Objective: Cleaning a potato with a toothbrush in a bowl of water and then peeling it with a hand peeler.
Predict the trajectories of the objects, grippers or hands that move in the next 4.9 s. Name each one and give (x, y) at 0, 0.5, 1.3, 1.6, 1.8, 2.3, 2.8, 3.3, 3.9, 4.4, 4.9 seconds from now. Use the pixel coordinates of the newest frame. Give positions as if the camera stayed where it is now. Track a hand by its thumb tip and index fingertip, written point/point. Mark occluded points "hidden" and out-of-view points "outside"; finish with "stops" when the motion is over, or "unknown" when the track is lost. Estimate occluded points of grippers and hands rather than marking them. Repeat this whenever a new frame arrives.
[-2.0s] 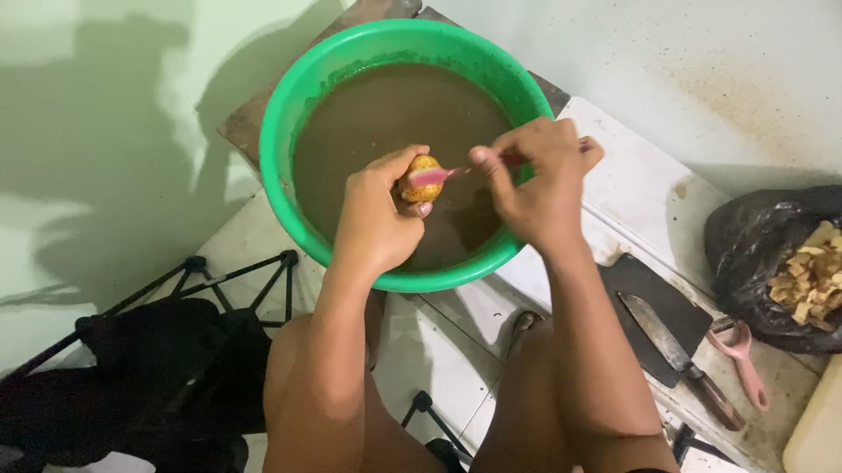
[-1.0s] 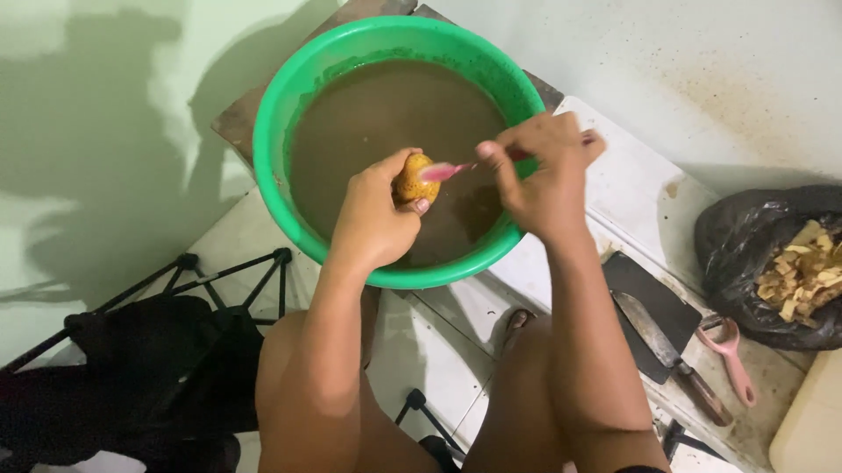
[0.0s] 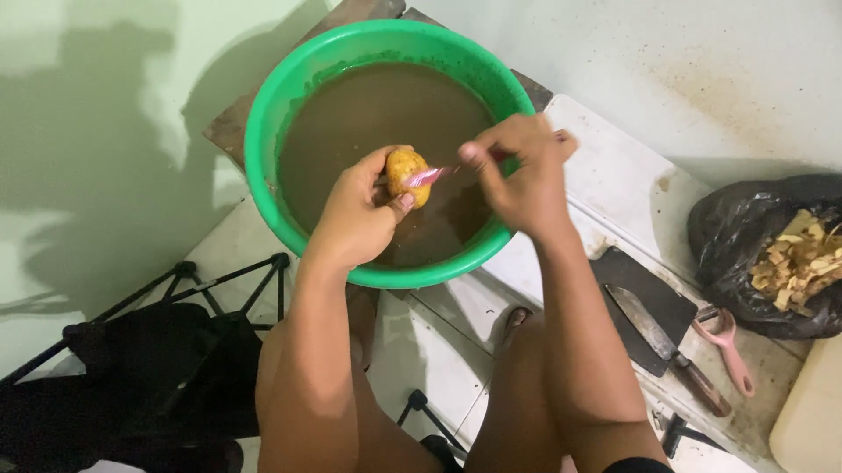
yellow potato: (408, 175) (386, 169) (394, 181) (394, 186) (393, 189) (378, 181) (387, 187) (390, 178) (381, 168) (382, 152) (382, 137)
pink toothbrush: (476, 162) (506, 156) (453, 175) (463, 165) (462, 169) (473, 200) (482, 155) (461, 163) (507, 148) (502, 169) (458, 176)
left hand: (412, 201)/(410, 151) (385, 177)/(385, 140) (377, 156)/(397, 157) (374, 157)/(401, 161) (372, 156)/(395, 166) (359, 141)/(387, 157) (374, 145)/(402, 170) (372, 144)/(394, 162) (410, 177)/(375, 143) (387, 220)/(369, 194) (350, 121)/(382, 119)
right hand: (459, 147)/(468, 160) (486, 147)/(502, 159) (427, 174)/(439, 177) (439, 161)/(450, 166) (439, 165)/(450, 170) (457, 208)/(468, 208) (464, 145)/(477, 159) (438, 158)/(451, 165) (484, 135)/(498, 149) (472, 164)/(489, 174) (437, 169)/(455, 178)

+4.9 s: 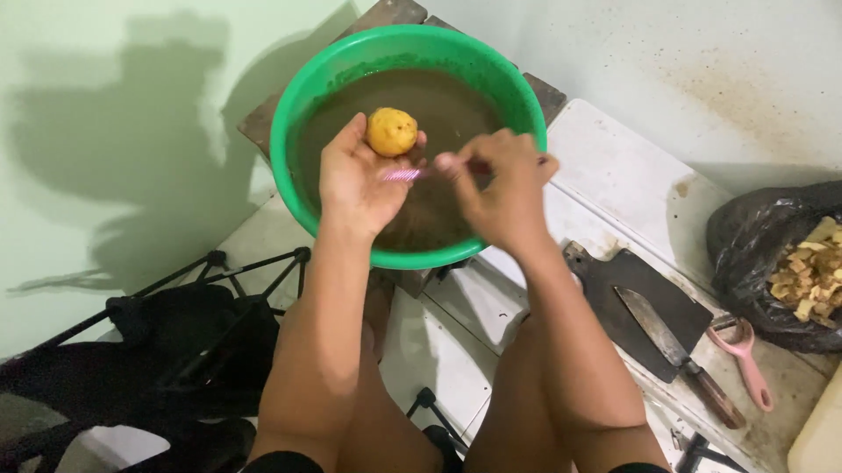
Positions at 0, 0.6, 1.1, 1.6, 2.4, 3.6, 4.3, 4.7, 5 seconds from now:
yellow potato: (391, 131) (374, 122) (363, 128) (373, 140) (398, 161) (400, 163) (392, 153) (390, 145) (399, 134)
pink toothbrush: (458, 167) (465, 159) (466, 163) (478, 172) (477, 149) (477, 148) (485, 184) (493, 158) (508, 144)
left hand: (362, 116)/(392, 116) (333, 114)/(366, 111) (327, 126)/(357, 125) (347, 117)/(375, 117) (382, 137)/(400, 144) (381, 135)/(398, 143) (372, 112)/(394, 121) (414, 156)/(401, 119) (397, 127)/(402, 100)
right hand: (438, 160)/(456, 170) (451, 149)/(468, 165) (450, 157)/(470, 169) (459, 170)/(479, 180) (454, 142)/(472, 151) (454, 139)/(468, 150) (467, 183)/(485, 190) (476, 159)/(487, 160) (492, 137)/(499, 148)

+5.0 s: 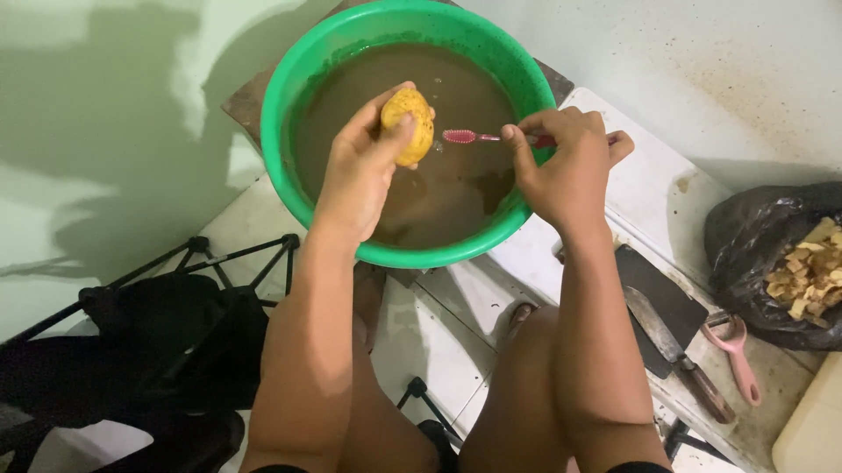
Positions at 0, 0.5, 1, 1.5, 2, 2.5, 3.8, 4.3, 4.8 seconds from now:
yellow potato: (409, 125) (420, 171) (415, 168) (411, 169) (412, 169) (405, 165) (412, 167) (407, 164) (393, 154)
pink toothbrush: (524, 138) (482, 158) (496, 143) (496, 146) (477, 162) (520, 151) (474, 163) (522, 143) (507, 156)
left hand: (410, 118)/(413, 87) (403, 134)/(431, 152) (403, 136)/(432, 146) (400, 128)/(427, 153) (398, 131)/(422, 159) (402, 120)/(420, 151) (395, 134)/(408, 160) (392, 128)/(405, 156) (383, 100)/(399, 137)
right hand: (508, 130)/(513, 142) (454, 151)/(472, 156) (478, 136)/(493, 142) (476, 137)/(489, 146) (449, 155)/(467, 162) (495, 142)/(513, 151) (448, 155)/(460, 165) (501, 132)/(513, 143) (488, 146)/(500, 154)

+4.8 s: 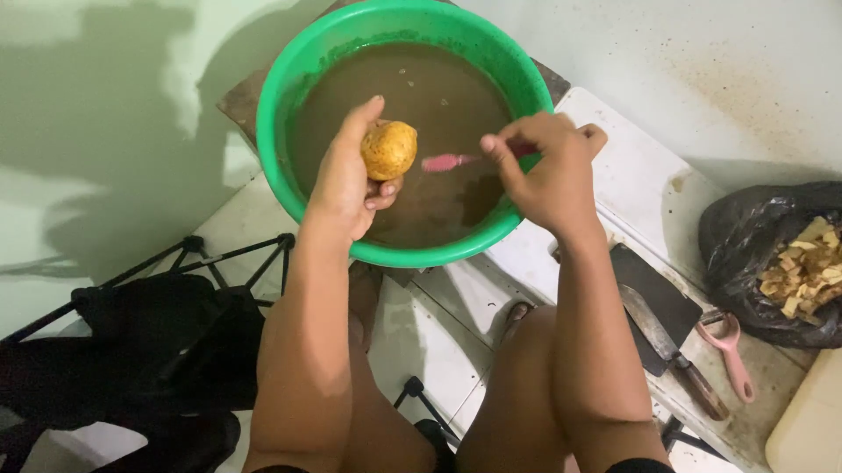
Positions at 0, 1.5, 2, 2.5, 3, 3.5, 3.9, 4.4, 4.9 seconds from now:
yellow potato: (389, 150) (399, 148) (403, 143) (406, 150) (409, 160) (398, 150) (410, 143) (412, 139) (421, 152)
pink toothbrush: (503, 152) (499, 141) (494, 171) (472, 158) (501, 141) (524, 136) (507, 170) (505, 170) (507, 145)
left hand: (380, 95)/(396, 133) (385, 102)/(415, 143) (387, 101)/(416, 137) (387, 111)/(416, 151) (393, 118)/(418, 154) (391, 106)/(410, 138) (434, 176)/(414, 114) (424, 164)/(426, 106) (430, 175)/(437, 121)
right hand: (484, 142)/(497, 150) (482, 126)/(488, 142) (472, 167)/(484, 175) (444, 150)/(458, 160) (483, 127)/(490, 143) (501, 119)/(512, 136) (478, 174)/(491, 175) (476, 170)/(495, 172) (475, 135)/(495, 142)

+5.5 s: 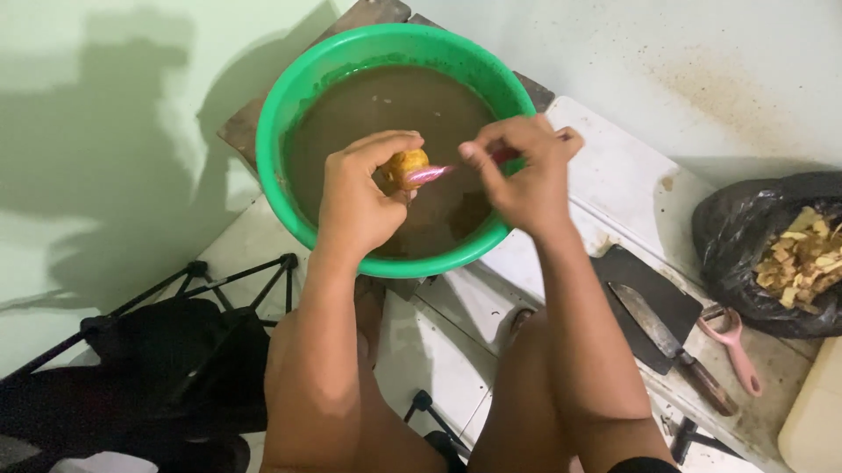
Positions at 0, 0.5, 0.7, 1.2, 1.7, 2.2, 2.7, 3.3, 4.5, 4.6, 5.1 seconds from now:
yellow potato: (409, 167) (403, 173) (394, 170) (398, 177) (405, 177) (393, 172) (396, 171) (398, 157) (391, 157) (385, 143) (378, 170)
pink toothbrush: (484, 158) (512, 152) (502, 164) (513, 149) (475, 161) (478, 157) (477, 163) (481, 184) (495, 148) (490, 160) (490, 148)
left hand: (419, 190)/(422, 141) (418, 202)/(405, 137) (402, 202)/(395, 147) (406, 210)/(412, 158) (438, 220)/(414, 153) (427, 207)/(402, 162) (425, 210)/(407, 157) (400, 184)/(403, 128) (400, 185)/(390, 128) (398, 174)/(366, 96) (376, 123)/(395, 144)
right hand: (460, 147)/(473, 152) (487, 134)/(502, 143) (476, 161)/(495, 159) (492, 128)/(502, 143) (452, 148)/(464, 155) (457, 144)/(469, 147) (442, 156)/(455, 156) (460, 190)/(474, 182) (476, 143)/(481, 145) (472, 158)/(475, 156) (479, 138)/(485, 144)

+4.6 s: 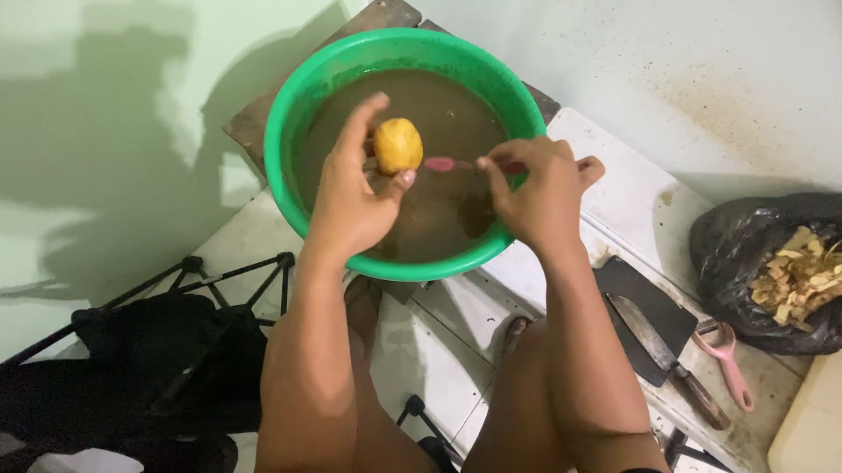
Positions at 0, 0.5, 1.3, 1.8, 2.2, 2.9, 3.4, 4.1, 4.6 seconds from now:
yellow potato: (397, 146) (389, 172) (397, 183) (409, 189) (399, 180) (387, 171) (397, 170) (390, 169) (387, 170)
pink toothbrush: (500, 167) (502, 155) (501, 174) (518, 161) (478, 167) (484, 164) (464, 177) (464, 173) (473, 169)
left hand: (409, 177)/(382, 99) (390, 126)/(407, 147) (426, 171)/(402, 174) (409, 147)/(416, 149) (385, 135)/(412, 145) (373, 124)/(391, 142) (381, 134)/(395, 145) (376, 141)/(397, 150) (374, 146)/(398, 149)
right hand: (483, 165)/(486, 162) (491, 145)/(496, 151) (485, 164)/(492, 173) (497, 148)/(507, 160) (458, 159)/(468, 169) (462, 157)/(471, 165) (438, 169)/(449, 177) (442, 166)/(454, 174) (451, 162)/(462, 167)

